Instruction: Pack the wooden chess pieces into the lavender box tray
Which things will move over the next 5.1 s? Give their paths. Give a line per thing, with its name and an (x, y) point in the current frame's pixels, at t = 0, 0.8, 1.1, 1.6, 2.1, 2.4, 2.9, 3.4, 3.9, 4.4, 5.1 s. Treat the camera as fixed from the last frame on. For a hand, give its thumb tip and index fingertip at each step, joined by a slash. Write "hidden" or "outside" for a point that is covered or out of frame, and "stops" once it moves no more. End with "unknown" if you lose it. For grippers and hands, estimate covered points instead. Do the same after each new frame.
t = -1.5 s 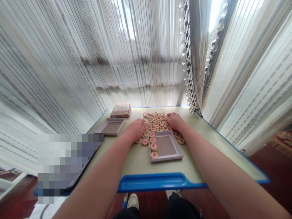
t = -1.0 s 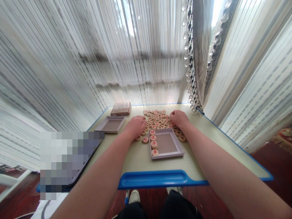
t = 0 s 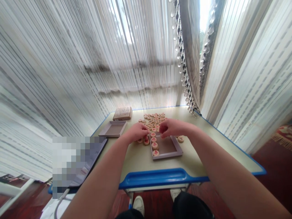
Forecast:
round wooden chess piece with red character: (158, 132) (158, 134) (159, 136) (153, 145) (153, 146) (153, 147) (151, 150) stops
left hand: (150, 133)/(150, 136) (147, 130)/(146, 133) (147, 130)/(146, 132) (147, 130)/(146, 132) (147, 130)/(147, 132) (147, 130)/(147, 132) (147, 130)/(147, 132) (148, 130)/(148, 132) (137, 126)/(141, 120) (135, 125)/(138, 122) (144, 122)/(141, 118)
right hand: (162, 138)/(160, 134) (160, 138)/(158, 135) (160, 139)/(158, 137) (155, 149)/(152, 146) (156, 150)/(152, 147) (157, 149)/(153, 149) (163, 146)/(159, 148) (165, 136)/(161, 136) (167, 133)/(162, 132) (170, 120)/(170, 119) (171, 120)/(170, 120)

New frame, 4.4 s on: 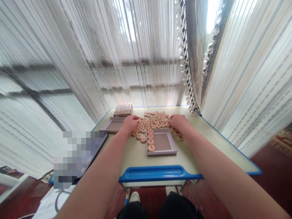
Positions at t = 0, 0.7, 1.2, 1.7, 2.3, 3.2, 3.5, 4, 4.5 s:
round wooden chess piece with red character: hidden hidden hidden hidden (156, 126) (155, 134) stops
left hand: (135, 123)/(139, 120) (145, 121)/(142, 117) (142, 121)/(142, 120) (146, 120)/(144, 115) (151, 119)/(151, 118) (152, 129)/(151, 131) (153, 129)/(151, 131) (150, 129)/(151, 131) (149, 128)/(150, 131)
right hand: (170, 120)/(170, 119) (171, 120)/(170, 119) (170, 119)/(169, 117) (160, 119)/(157, 115) (155, 129)/(155, 126) (156, 137)/(157, 136) (157, 136)/(158, 137) (156, 135)/(157, 135) (156, 134)/(156, 134)

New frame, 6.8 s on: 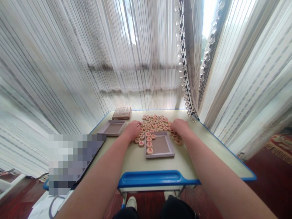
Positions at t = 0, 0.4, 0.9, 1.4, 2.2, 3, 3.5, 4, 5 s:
left hand: (139, 126)/(141, 125) (140, 125)/(142, 125) (142, 126)/(145, 126) (143, 127)/(147, 127) (143, 128)/(147, 129) (142, 128)/(147, 129) (141, 127)/(145, 126) stops
right hand: (172, 125)/(174, 124) (170, 126)/(169, 124) (174, 126)/(173, 126) (170, 132)/(169, 131) (155, 134)/(154, 133) (156, 137)/(154, 134) (173, 124)/(173, 123) (171, 125)/(169, 124) (167, 128)/(169, 126)

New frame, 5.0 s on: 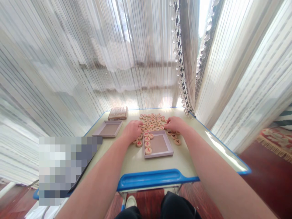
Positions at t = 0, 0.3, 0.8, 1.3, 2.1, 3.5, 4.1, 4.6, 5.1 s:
round wooden chess piece with red character: hidden hidden hidden hidden (158, 115) (158, 145) (155, 146) (156, 143) (152, 136)
left hand: (139, 127)/(143, 126) (137, 127)/(142, 124) (136, 127)/(141, 124) (138, 127)/(141, 125) (137, 126)/(141, 124) (143, 122)/(141, 128) (142, 124)/(140, 131) (142, 126)/(140, 132) (144, 129)/(141, 135)
right hand: (165, 127)/(167, 125) (165, 122)/(163, 118) (163, 120)/(162, 118) (165, 121)/(163, 120) (159, 116)/(157, 116) (160, 142)/(156, 141) (158, 146)/(158, 142) (157, 145)/(155, 142) (152, 137)/(153, 135)

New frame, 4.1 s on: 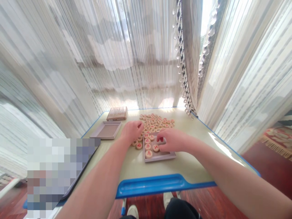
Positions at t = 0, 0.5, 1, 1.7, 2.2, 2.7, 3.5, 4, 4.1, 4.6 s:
round wooden chess piece with red character: (156, 148) (157, 144) (153, 136) stops
round wooden chess piece with red character: hidden hidden hidden hidden hidden (144, 114) (141, 112) (132, 106) (133, 107) (162, 139)
left hand: (143, 124)/(140, 131) (142, 126)/(140, 132) (144, 129)/(141, 136) (144, 130)/(142, 136) (142, 126)/(140, 132) (130, 124)/(132, 126) (132, 124)/(134, 127) (135, 123)/(137, 126) (135, 123)/(137, 127) (137, 124)/(138, 128)
right hand: (159, 147)/(159, 144) (159, 146)/(156, 144) (153, 138)/(155, 135) (154, 138)/(154, 136) (159, 133)/(154, 129) (145, 116)/(143, 114) (140, 113)/(143, 114) (129, 106)/(135, 108) (130, 108)/(136, 109) (162, 138)/(162, 141)

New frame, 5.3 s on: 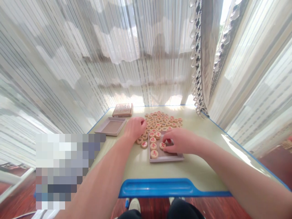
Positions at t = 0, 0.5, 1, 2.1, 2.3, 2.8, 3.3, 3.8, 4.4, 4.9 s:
round wooden chess piece with red character: (162, 146) (164, 147) (163, 146) (161, 143) (160, 142) stops
left hand: (144, 122)/(144, 126) (144, 123)/(144, 126) (144, 123)/(144, 128) (145, 124)/(144, 129) (145, 123)/(144, 128) (145, 124)/(144, 129) (145, 124)/(145, 127) (143, 123)/(147, 121) stops
right hand: (165, 148)/(166, 146) (165, 148)/(167, 146) (165, 148)/(167, 146) (165, 142)/(164, 144) (164, 142)/(163, 143) (163, 143)/(163, 144) (166, 132)/(167, 133) (178, 124)/(178, 125) (176, 122)/(172, 119) (173, 123)/(169, 122)

